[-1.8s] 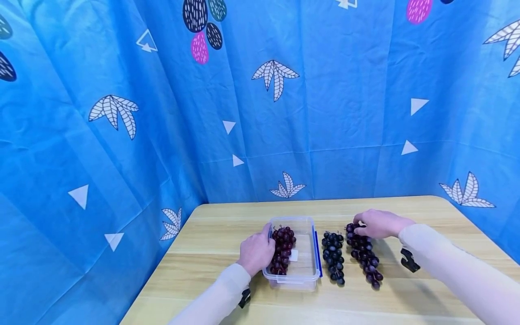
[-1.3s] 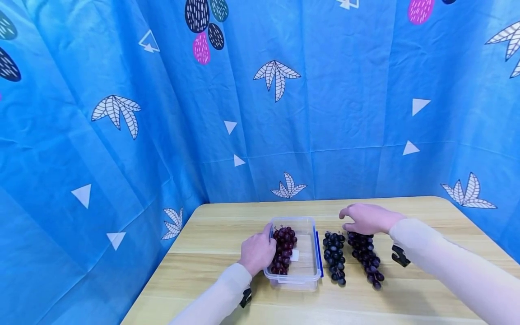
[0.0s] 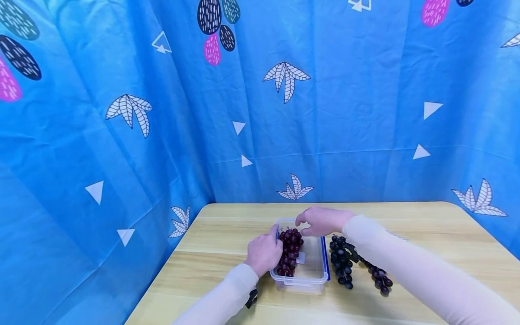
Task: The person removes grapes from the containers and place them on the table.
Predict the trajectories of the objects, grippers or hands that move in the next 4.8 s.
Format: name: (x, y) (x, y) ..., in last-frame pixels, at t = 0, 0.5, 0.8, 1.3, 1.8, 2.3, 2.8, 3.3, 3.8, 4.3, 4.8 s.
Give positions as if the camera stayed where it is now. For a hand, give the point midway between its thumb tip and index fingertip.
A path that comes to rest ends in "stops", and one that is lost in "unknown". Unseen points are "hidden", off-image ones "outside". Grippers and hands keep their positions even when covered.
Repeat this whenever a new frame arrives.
bunch of dark red grapes: (289, 251) (289, 251) (289, 251) (289, 251) (289, 253) (293, 254) (295, 255) (297, 256) stops
right hand: (296, 232) (290, 234) (286, 235) (282, 239) (284, 243) (284, 242) (287, 244) (291, 247) (291, 246) (293, 248) (294, 244)

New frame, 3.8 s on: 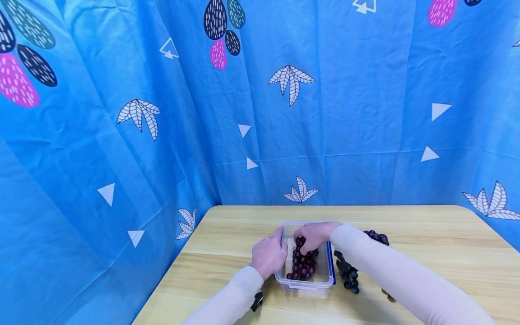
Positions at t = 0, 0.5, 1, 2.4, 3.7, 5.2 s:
bunch of dark red grapes: (304, 259) (305, 259) (304, 257) (320, 237) (380, 231) (454, 268)
right hand: (295, 248) (298, 251) (299, 246) (313, 221) (375, 211) (446, 250)

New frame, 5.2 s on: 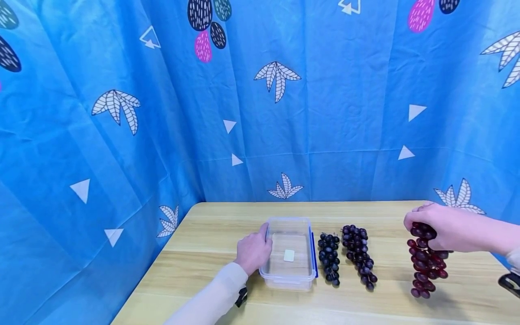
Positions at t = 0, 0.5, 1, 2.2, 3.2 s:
bunch of dark red grapes: (426, 258) (410, 258) (403, 256) (397, 253) (397, 252)
right hand: (419, 242) (401, 241) (391, 237) (375, 232) (367, 226)

